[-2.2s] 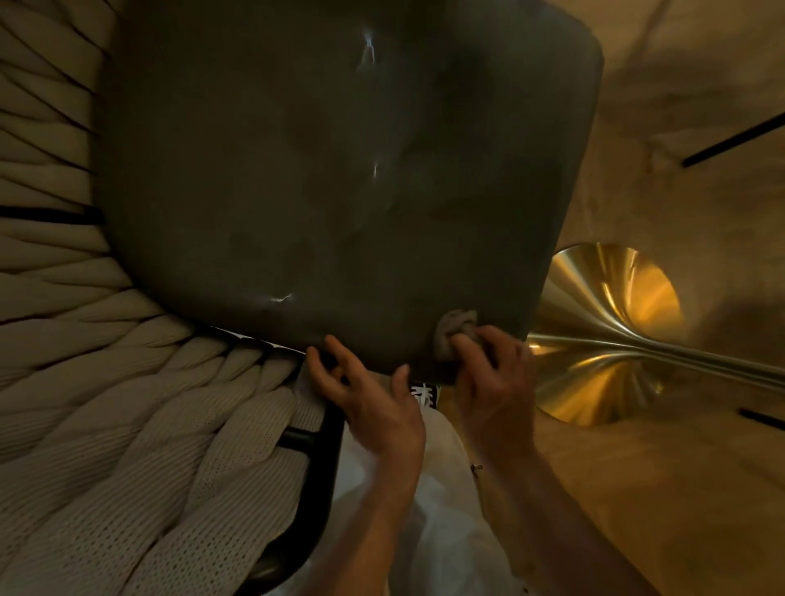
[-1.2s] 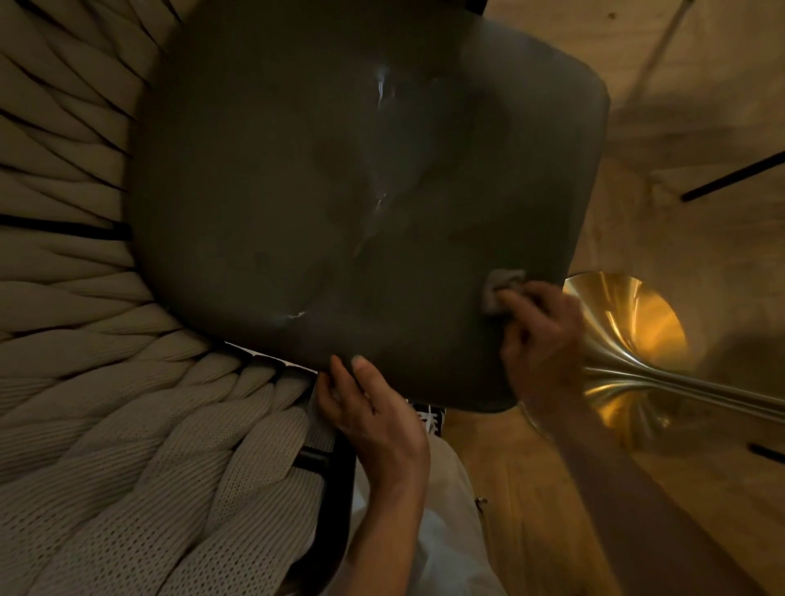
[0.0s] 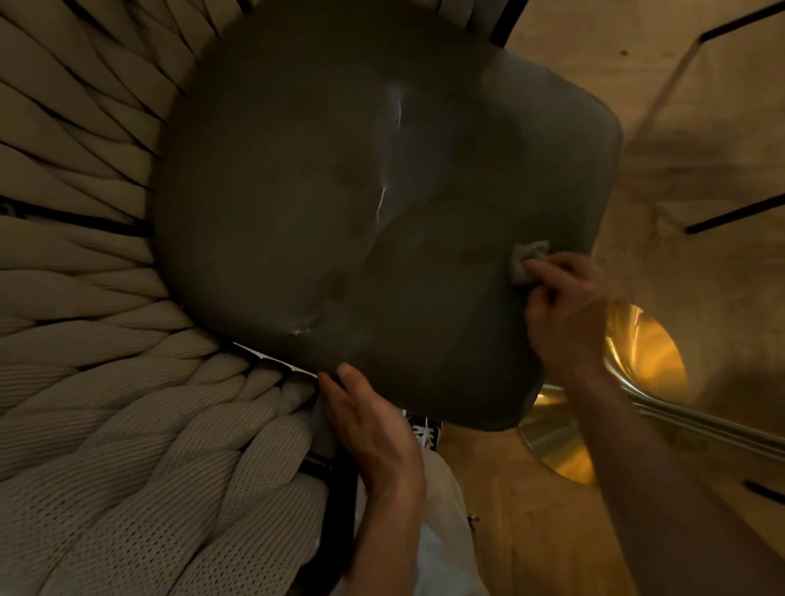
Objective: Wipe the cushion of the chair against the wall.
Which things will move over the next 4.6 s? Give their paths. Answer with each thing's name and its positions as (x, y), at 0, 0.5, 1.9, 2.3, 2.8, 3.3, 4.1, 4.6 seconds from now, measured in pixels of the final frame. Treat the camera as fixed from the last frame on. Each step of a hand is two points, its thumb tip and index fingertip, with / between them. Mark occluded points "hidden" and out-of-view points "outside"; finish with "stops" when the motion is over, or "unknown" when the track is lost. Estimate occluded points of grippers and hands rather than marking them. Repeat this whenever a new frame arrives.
small grey cloth: (529, 261) (380, 321) (310, 360) (404, 302) (523, 242) (287, 339) (446, 251) (271, 339)
left hand: (339, 368)/(317, 366) (328, 361)/(328, 356) (198, 310)/(191, 171) (195, 311)/(189, 173) (194, 311)/(187, 174) (199, 309)/(186, 174) (206, 284)/(221, 160) (212, 283)/(224, 157)
right hand: (543, 287)/(529, 261) (397, 341)/(378, 331) (332, 401)/(307, 383) (424, 331)/(404, 310) (527, 268)/(524, 242) (301, 371)/(283, 362) (452, 283)/(446, 253) (290, 370)/(274, 359)

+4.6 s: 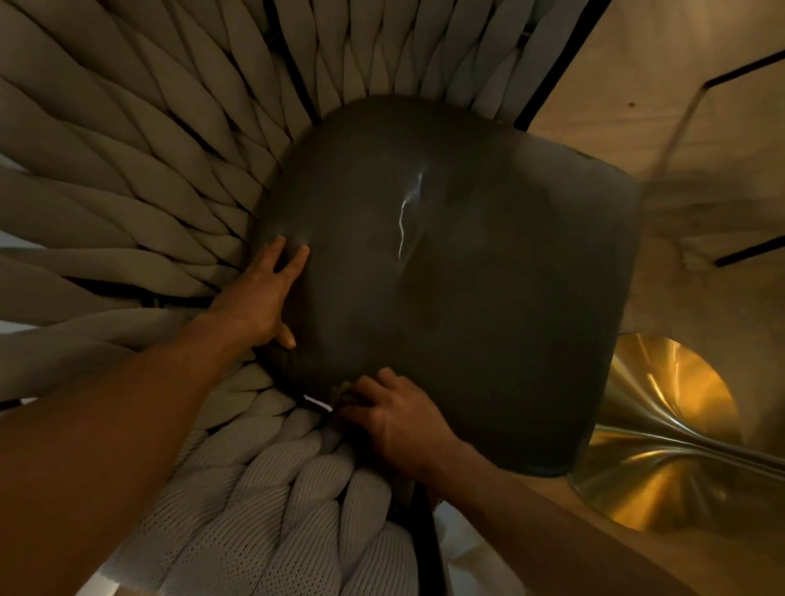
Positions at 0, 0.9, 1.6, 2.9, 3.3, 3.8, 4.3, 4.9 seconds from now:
small grey cloth: (343, 396) (506, 285) (463, 281) (331, 351) (570, 215) (483, 237) (299, 370) (582, 188)
left hand: (289, 347)/(299, 241) (287, 346)/(296, 243) (286, 346)/(300, 243) (288, 346)/(299, 242) (289, 345)/(299, 241) (289, 345)/(298, 242) (295, 345)/(300, 241) (307, 323)/(308, 227)
right hand: (362, 423)/(346, 413) (517, 316)/(502, 290) (481, 307)/(460, 291) (341, 378)/(326, 363) (578, 243)/(568, 219) (492, 270)/(478, 244) (321, 408)/(298, 391) (590, 211)/(580, 188)

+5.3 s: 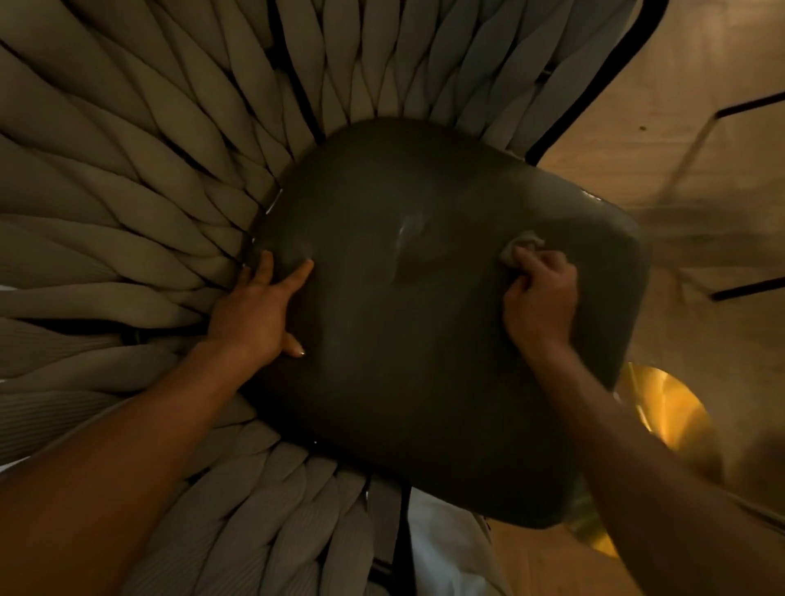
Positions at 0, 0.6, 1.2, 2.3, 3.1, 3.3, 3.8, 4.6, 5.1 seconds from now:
small grey cloth: (521, 249) (277, 351) (587, 214) hidden (602, 193) (525, 176) (294, 309) (423, 126) (536, 175)
left hand: (301, 351)/(307, 254) (270, 290)/(278, 254) (310, 349)/(282, 250) (277, 264)/(275, 252) (333, 338)/(288, 245) (331, 335)/(288, 247) (226, 248)/(237, 238) (323, 324)/(287, 251) (321, 322)/(289, 250)
right hand: (528, 278)/(519, 250) (287, 383)/(271, 366) (592, 241)/(579, 216) (261, 372)/(257, 366) (602, 210)/(595, 186) (527, 208)/(530, 169) (253, 356)/(250, 346) (434, 162)/(421, 120) (529, 202)/(537, 169)

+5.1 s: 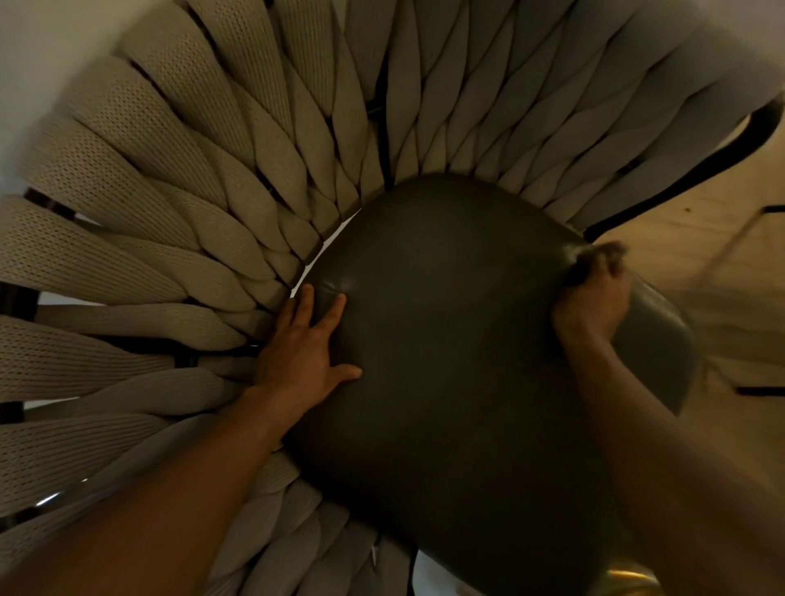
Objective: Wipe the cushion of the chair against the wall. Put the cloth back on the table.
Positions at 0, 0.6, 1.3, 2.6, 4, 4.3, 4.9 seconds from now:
small grey cloth: (596, 256) (368, 361) (670, 340) hidden hidden hidden outside
left hand: (359, 365)/(340, 288) (353, 362)/(341, 288) (425, 440)/(414, 344) unknown
right hand: (584, 281)/(597, 249) (389, 408)/(371, 373) (650, 386)/(679, 340) unknown

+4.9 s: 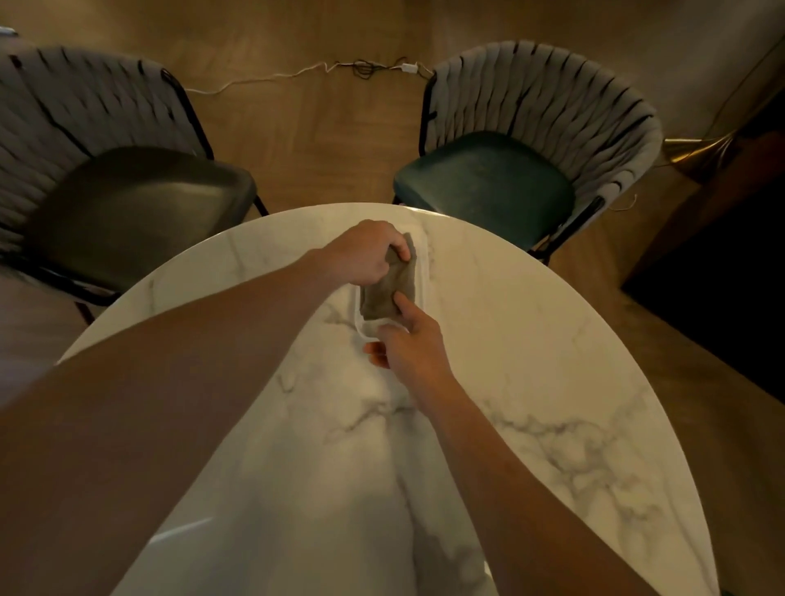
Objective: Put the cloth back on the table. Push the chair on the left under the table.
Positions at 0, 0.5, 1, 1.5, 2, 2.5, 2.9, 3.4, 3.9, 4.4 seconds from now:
left hand: (376, 260)/(407, 258) (380, 271)/(394, 253) (394, 514)/(413, 459) outside outside unknown
right hand: (384, 330)/(401, 293) (384, 332)/(375, 318) (459, 539)/(446, 520) outside outside unknown

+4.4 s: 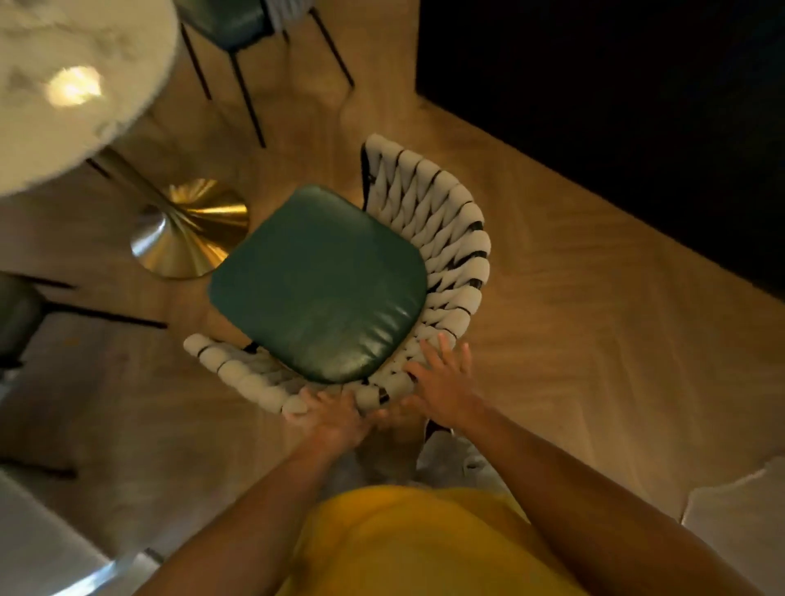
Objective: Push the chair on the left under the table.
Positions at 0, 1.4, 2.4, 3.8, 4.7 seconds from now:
green-seated chair with woven back: (350, 292) (377, 307) (290, 240) (199, 194) (207, 185)
left hand: (387, 407)/(347, 386) (432, 392)/(348, 432) (338, 320)/(256, 356) (249, 268)/(173, 299) (274, 233)/(265, 250)
right hand: (403, 395)/(403, 361) (456, 351)/(470, 276) (363, 287)/(375, 230) (276, 231)/(298, 190) (336, 205)/(324, 187)

